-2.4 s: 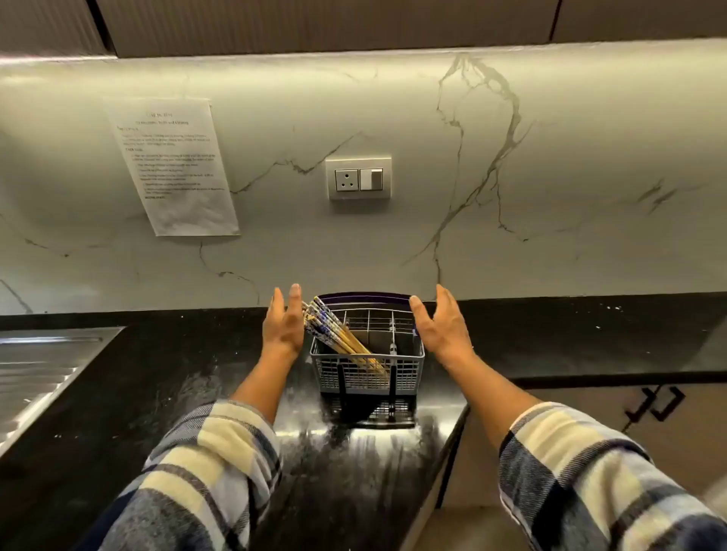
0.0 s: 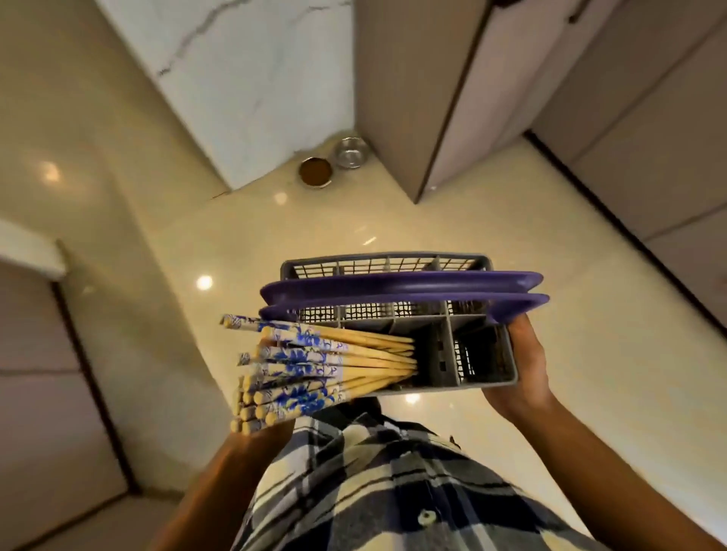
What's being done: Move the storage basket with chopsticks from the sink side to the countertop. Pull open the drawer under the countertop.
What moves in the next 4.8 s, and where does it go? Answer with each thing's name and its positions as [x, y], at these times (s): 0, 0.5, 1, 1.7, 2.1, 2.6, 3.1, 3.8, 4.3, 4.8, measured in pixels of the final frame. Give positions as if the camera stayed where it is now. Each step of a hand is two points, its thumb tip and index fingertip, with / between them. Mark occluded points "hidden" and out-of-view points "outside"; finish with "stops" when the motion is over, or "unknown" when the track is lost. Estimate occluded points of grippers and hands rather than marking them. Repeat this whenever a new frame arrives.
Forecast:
bunch of blue-patterned wooden chopsticks: hidden hidden [702, 206] outside outside outside outside outside outside outside

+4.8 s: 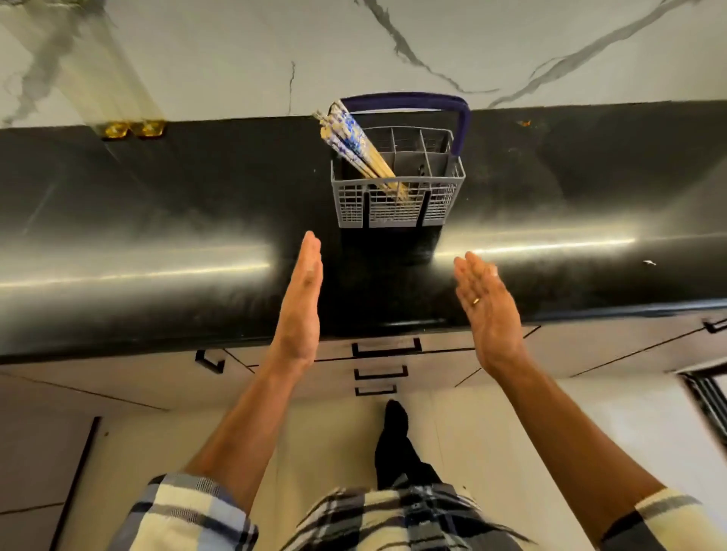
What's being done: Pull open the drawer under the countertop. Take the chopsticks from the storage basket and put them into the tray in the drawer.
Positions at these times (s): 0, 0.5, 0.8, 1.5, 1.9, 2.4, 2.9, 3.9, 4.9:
beige drawer with black handle: [386, 345] [386, 345] [383, 347] [383, 355] [400, 411] [423, 544] stops
left hand: [321, 265]/[314, 238] [378, 375]/[377, 353] [370, 375]/[368, 345] [372, 378]/[376, 361] [387, 450]/[391, 436] outside/[398, 534] outside [306, 197]/[310, 176] [318, 153]/[304, 147]
right hand: [476, 261]/[459, 254] [408, 354]/[394, 339] [407, 372]/[393, 353] [398, 376]/[391, 364] [410, 453]/[395, 433] outside/[417, 544] outside/[416, 536] [422, 223]/[409, 208] [401, 158]/[401, 142]

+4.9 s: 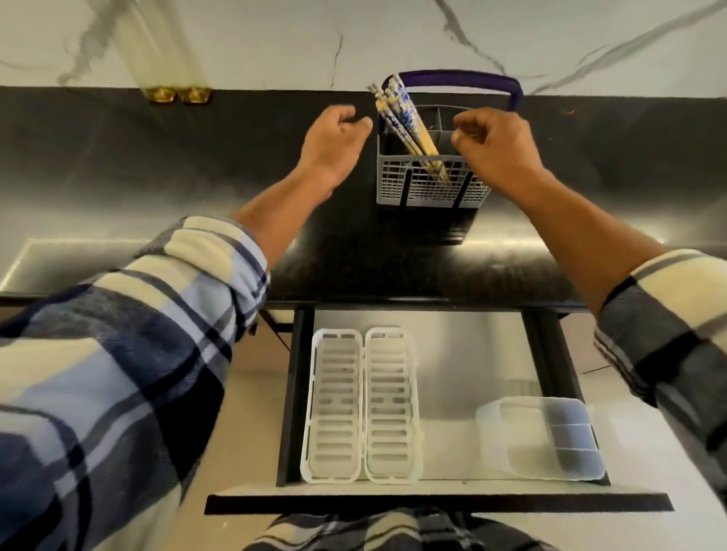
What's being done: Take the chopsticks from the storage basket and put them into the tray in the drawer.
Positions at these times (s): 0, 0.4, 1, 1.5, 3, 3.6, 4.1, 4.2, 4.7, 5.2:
pair of blue-patterned wooden chopsticks: hidden hidden hidden hidden outside outside outside outside [325, 294] [322, 382]
pair of blue-patterned wooden chopsticks: hidden hidden hidden hidden outside outside outside outside [402, 269] [389, 372]
left hand: [375, 125]/[358, 119] [403, 144]/[380, 143] [410, 121]/[406, 143] [397, 121]/[403, 132] outside outside outside outside [326, 256]/[330, 252] [323, 351]/[327, 348]
right hand: [454, 135]/[454, 119] [432, 132]/[434, 107] [428, 133]/[417, 126] [423, 134]/[417, 136] outside outside outside outside [400, 252]/[398, 253] [387, 360]/[387, 360]

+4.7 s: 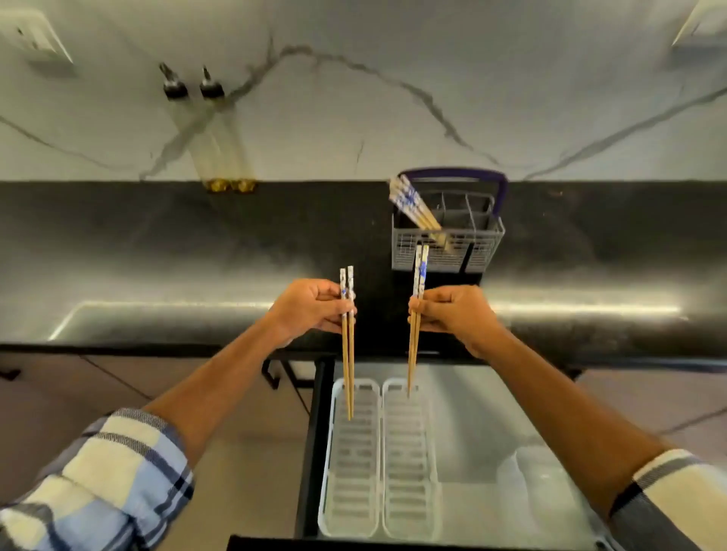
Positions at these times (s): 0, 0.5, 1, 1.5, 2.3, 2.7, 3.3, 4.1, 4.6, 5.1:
pair of blue-patterned wooden chopsticks: [349, 341] [325, 415] [339, 428] [348, 434] [355, 436] [352, 435] [341, 437] [340, 438] [338, 430] [338, 430]
pair of blue-patterned wooden chopsticks: [416, 319] [387, 412] [389, 427] [393, 438] [394, 439] [395, 442] [390, 443] [390, 441] [389, 431] [389, 431]
left hand: [350, 307]/[353, 304] [344, 399]/[348, 396] [355, 416]/[354, 417] [354, 424]/[353, 422] [352, 406]/[346, 407] [346, 426]/[348, 411] [341, 464]/[344, 427] [330, 467]/[339, 424] [368, 412]/[373, 398] [402, 192]/[388, 196]
right hand: [413, 305]/[412, 305] [404, 410]/[404, 411] [395, 428]/[396, 428] [393, 434]/[394, 437] [395, 434]/[395, 438] [400, 440]/[399, 439] [397, 454]/[392, 449] [397, 450]/[391, 445] [407, 394]/[402, 396] [443, 192]/[439, 189]

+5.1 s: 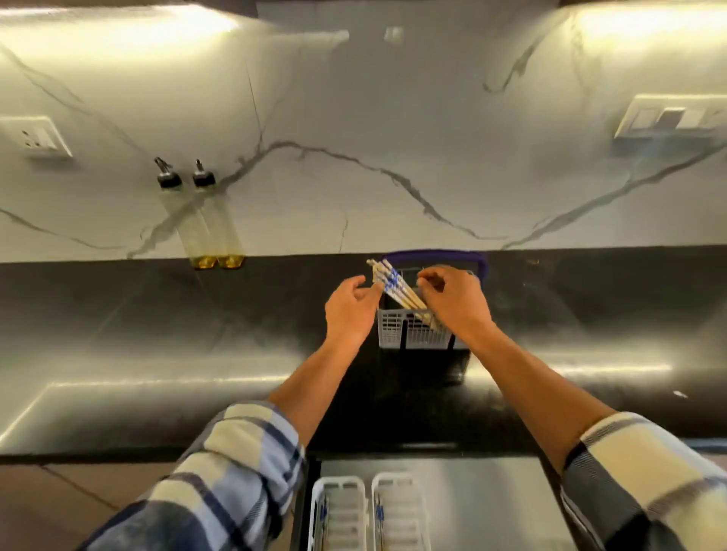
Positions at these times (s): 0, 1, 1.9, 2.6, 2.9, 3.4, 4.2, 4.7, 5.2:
pair of blue-patterned wooden chopsticks: hidden hidden [356, 227] [341, 218] [341, 396] [346, 549] outside outside outside
pair of blue-patterned wooden chopsticks: hidden hidden [422, 233] [408, 217] [402, 411] [402, 533] outside outside outside
left hand: [383, 282]/[371, 282] [397, 290]/[400, 288] [341, 200]/[344, 204] [339, 181]/[341, 171] [342, 348]/[344, 337] [354, 509]/[357, 500] [353, 542]/[354, 530] [343, 533]/[341, 525] [333, 531]/[333, 521]
right hand: [423, 280]/[419, 276] [408, 289]/[404, 292] [412, 233]/[413, 229] [404, 208]/[402, 211] [399, 381]/[398, 382] [400, 515]/[399, 517] [393, 548]/[388, 549] [398, 545]/[397, 548] [395, 540]/[400, 539]

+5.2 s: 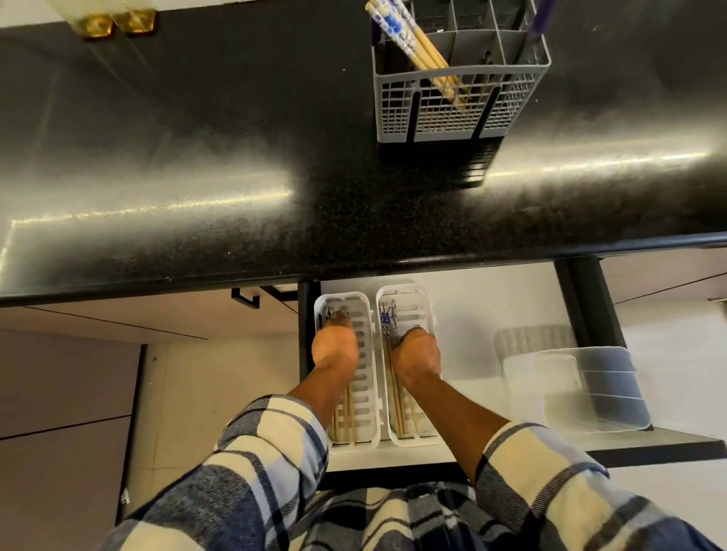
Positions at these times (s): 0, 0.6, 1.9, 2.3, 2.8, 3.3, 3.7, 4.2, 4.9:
pair of blue-patterned wooden chopsticks: [346, 376] [339, 376] [329, 359] stops
pair of blue-patterned wooden chopsticks: [399, 369] [399, 371] outside stops
pair of blue-patterned wooden chopsticks: hidden hidden hidden hidden hidden hidden outside outside [340, 335]
pair of blue-patterned wooden chopsticks: hidden hidden hidden hidden hidden hidden outside outside [423, 331]
left hand: [340, 338]/[338, 329] [342, 366]/[348, 334] [375, 47]/outside [392, 36]/[373, 65] [406, 25]/[414, 27] [399, 17]/[408, 11] outside outside [338, 304]/[343, 292]
right hand: [401, 341]/[405, 339] [400, 342]/[401, 338] [419, 69]/outside outside [414, 33]/[411, 45] [421, 23]/[414, 33] outside outside [420, 313]/[417, 314]

